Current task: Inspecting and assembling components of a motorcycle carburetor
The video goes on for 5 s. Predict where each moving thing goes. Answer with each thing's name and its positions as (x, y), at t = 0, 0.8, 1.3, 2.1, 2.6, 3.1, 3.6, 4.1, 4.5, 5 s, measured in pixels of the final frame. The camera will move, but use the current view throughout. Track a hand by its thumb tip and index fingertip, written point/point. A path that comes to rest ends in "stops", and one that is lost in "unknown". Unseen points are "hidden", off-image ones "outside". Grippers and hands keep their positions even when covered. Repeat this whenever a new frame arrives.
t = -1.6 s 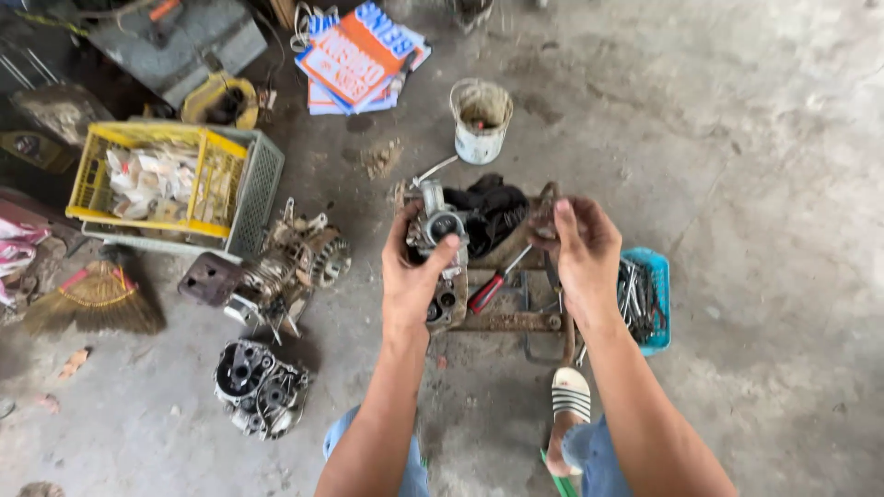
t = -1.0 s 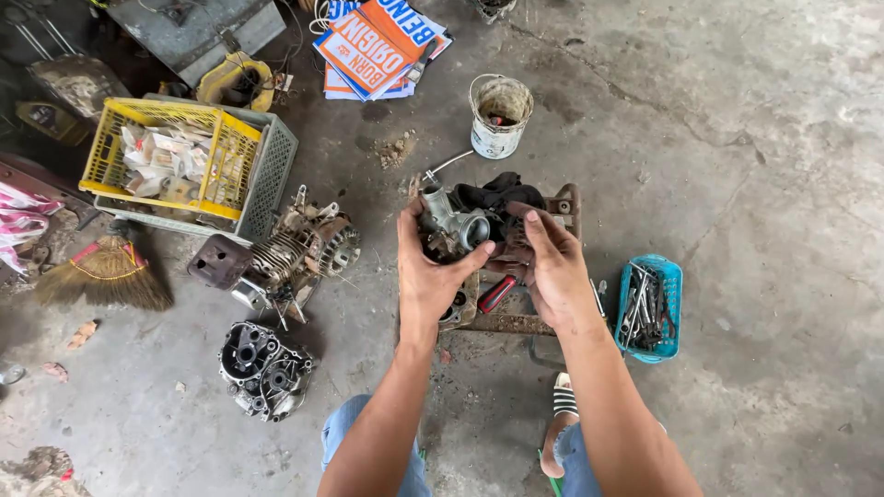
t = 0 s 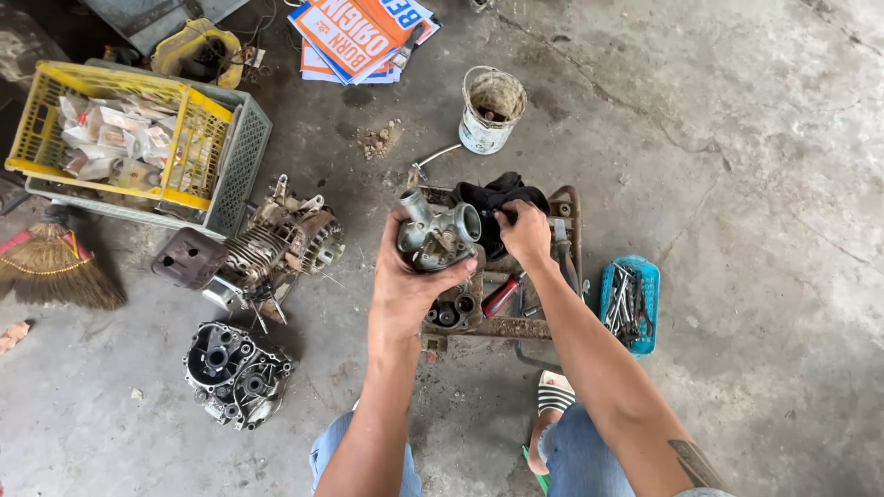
small silver lever with holes: hidden (482, 221) (480, 234) (481, 235) (476, 242) (473, 245) (474, 244) (472, 248) (536, 218) hidden
left hand: (487, 270)/(438, 216) (483, 249)/(423, 209) (491, 259)/(432, 208) (477, 256)/(427, 208) (478, 258)/(429, 210) (472, 253)/(430, 210) (468, 258)/(428, 212) (466, 255)/(429, 214) (461, 250)/(422, 215) (473, 263)/(427, 212)
right hand: (501, 213)/(505, 208) (495, 220)/(492, 225) (490, 232)/(501, 226) (487, 242)/(495, 234) (488, 245)/(496, 236) (487, 244)/(498, 237) (487, 242)/(498, 235) (485, 246)/(494, 239) (541, 211)/(537, 205) (495, 222)/(496, 213)

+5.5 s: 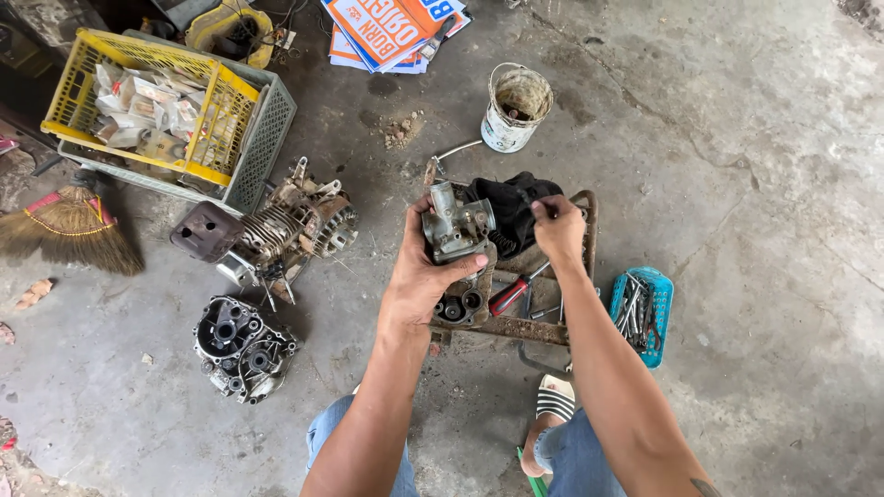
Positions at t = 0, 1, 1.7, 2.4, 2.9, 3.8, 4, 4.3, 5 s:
grey metal carburetor body: (457, 225) (495, 237) (487, 240) (478, 233) stops
small dark metal plate: hidden hidden (536, 247) (491, 252) (489, 249) (493, 254) stops
left hand: (490, 261)/(445, 199) (521, 273)/(486, 208) (506, 274)/(474, 211) (493, 273)/(463, 208) (486, 264)/(457, 204) stops
right hand: (533, 206)/(535, 204) (520, 263)/(526, 266) (543, 245)/(539, 237) (507, 261)/(507, 250) (503, 254)/(502, 247) (505, 258)/(504, 249) stops

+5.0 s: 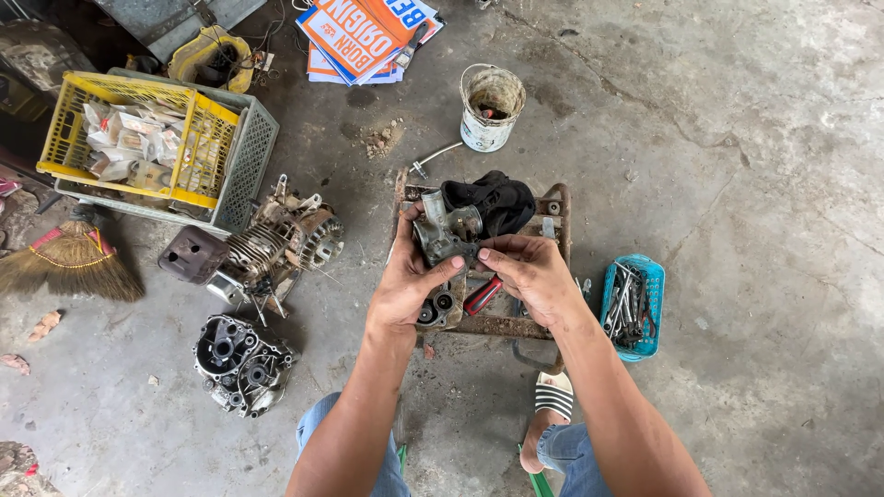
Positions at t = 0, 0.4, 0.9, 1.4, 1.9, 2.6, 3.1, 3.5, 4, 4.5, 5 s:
small silver lever with holes: hidden hidden hidden hidden hidden hidden hidden (510, 253) (487, 234) (468, 247) (460, 253)
small dark metal plate: (467, 253) (463, 248) (459, 246) (458, 250) (456, 249) (459, 247) (459, 247) (458, 246) (448, 244) (450, 246) hidden
left hand: (462, 262)/(430, 206) (464, 267)/(431, 208) (457, 252)/(432, 207) (451, 244)/(428, 209) (450, 244)/(424, 210) (461, 249)/(433, 208) (467, 252)/(438, 209) (459, 245)/(432, 207) (441, 244)/(417, 209) stops
right hand: (480, 254)/(479, 249) (477, 250)/(475, 241) (467, 251)/(470, 240) (476, 253)/(469, 244) (471, 256)/(467, 249) (469, 249)/(469, 252) (474, 247)/(475, 254) (511, 223)/(492, 225) (492, 242)/(491, 235) (477, 246)/(472, 238) (469, 250)/(470, 242)

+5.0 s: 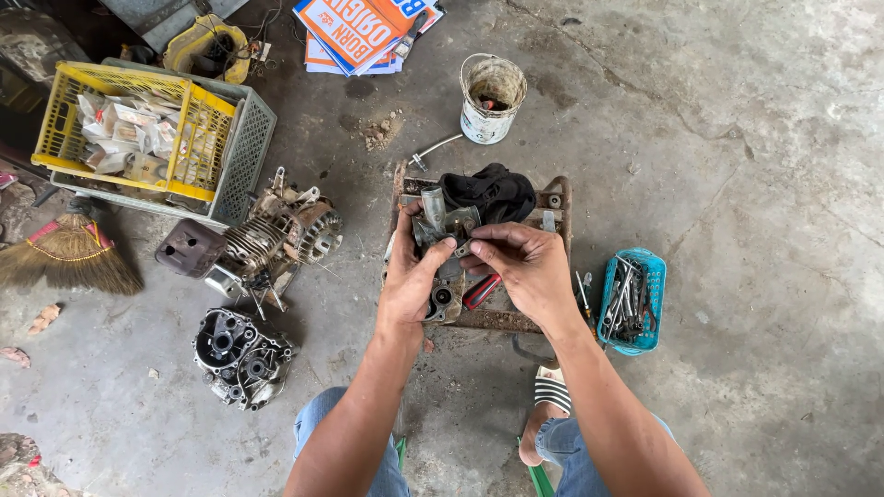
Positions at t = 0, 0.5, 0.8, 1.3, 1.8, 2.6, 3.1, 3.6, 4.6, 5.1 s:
left hand: (450, 242)/(427, 205) (448, 239)/(426, 206) (450, 240)/(426, 207) (450, 241)/(425, 205) (450, 243)/(425, 206) (449, 244)/(428, 207) (461, 247)/(433, 207) (462, 248)/(436, 208) (465, 255)/(444, 212) (458, 251)/(440, 209)
right hand: (473, 247)/(474, 238) (471, 246)/(481, 245) (470, 244)/(479, 243) (470, 244)/(474, 238) (472, 246)/(475, 239) (488, 242)/(482, 238) (469, 256)/(471, 243) (504, 233)/(493, 226) (483, 249)/(471, 245) (488, 248)/(479, 243)

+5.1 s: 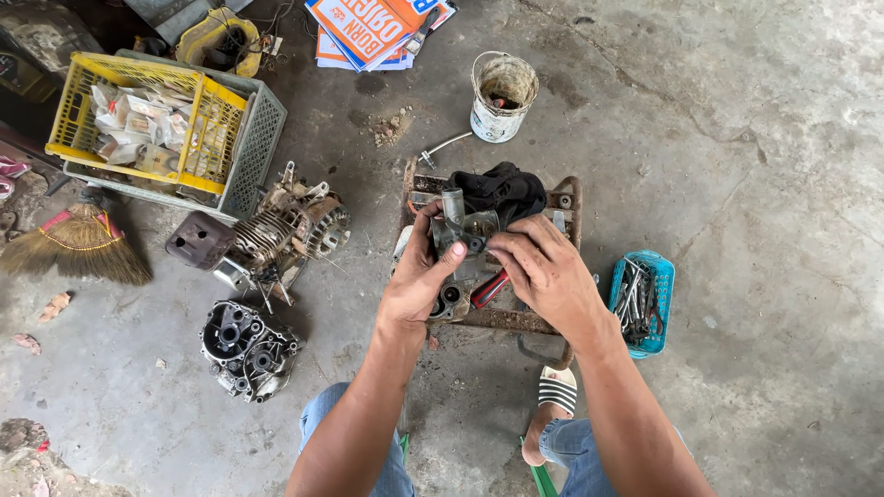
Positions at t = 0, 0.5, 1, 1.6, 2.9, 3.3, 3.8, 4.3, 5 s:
grey metal carburetor body: (461, 232) (465, 240) (473, 250) (490, 267) (469, 238) (466, 236) (466, 236) (462, 233) (473, 249)
small dark metal plate: (475, 244) (512, 230) (520, 240) hidden (491, 255) (487, 252) (484, 253) (469, 255) (475, 260)
left hand: (466, 248)/(448, 205) (451, 231)/(453, 202) (438, 224)/(464, 209) (478, 250)/(484, 232) (481, 253)/(459, 212) (478, 250)/(456, 210) (468, 245)/(454, 212) (445, 234)/(446, 208) (446, 239)/(462, 213)
right hand: (497, 246)/(488, 241) (523, 239)/(520, 234) (528, 234)/(524, 228) (505, 246)/(494, 243) (507, 251)/(502, 254) (501, 251)/(499, 254) (498, 254)/(497, 255) (484, 261)/(483, 264) (487, 264)/(484, 262)

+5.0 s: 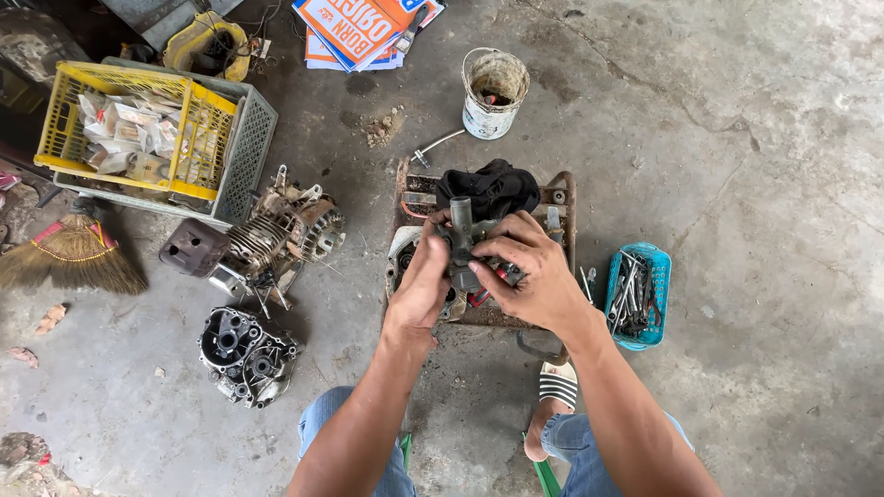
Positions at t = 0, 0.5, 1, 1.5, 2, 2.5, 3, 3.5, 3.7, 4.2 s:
small dark metal plate: (463, 258) (479, 251) (493, 244) (490, 237) (483, 244) stops
left hand: (435, 238)/(452, 212) (459, 243)/(453, 213) (427, 224)/(449, 206) (426, 223)/(446, 207) (430, 225)/(448, 209) (434, 228)/(449, 211) (449, 236)/(442, 210) (456, 236)/(442, 209) (459, 238)/(443, 209) (471, 248)/(443, 209)
right hand: (476, 262)/(472, 260) (469, 271)/(474, 267) (487, 262)/(483, 249) (483, 250)/(481, 239) (493, 234)/(490, 237) (492, 233)/(494, 235) (489, 234)/(493, 244) (489, 237)/(486, 233) stops

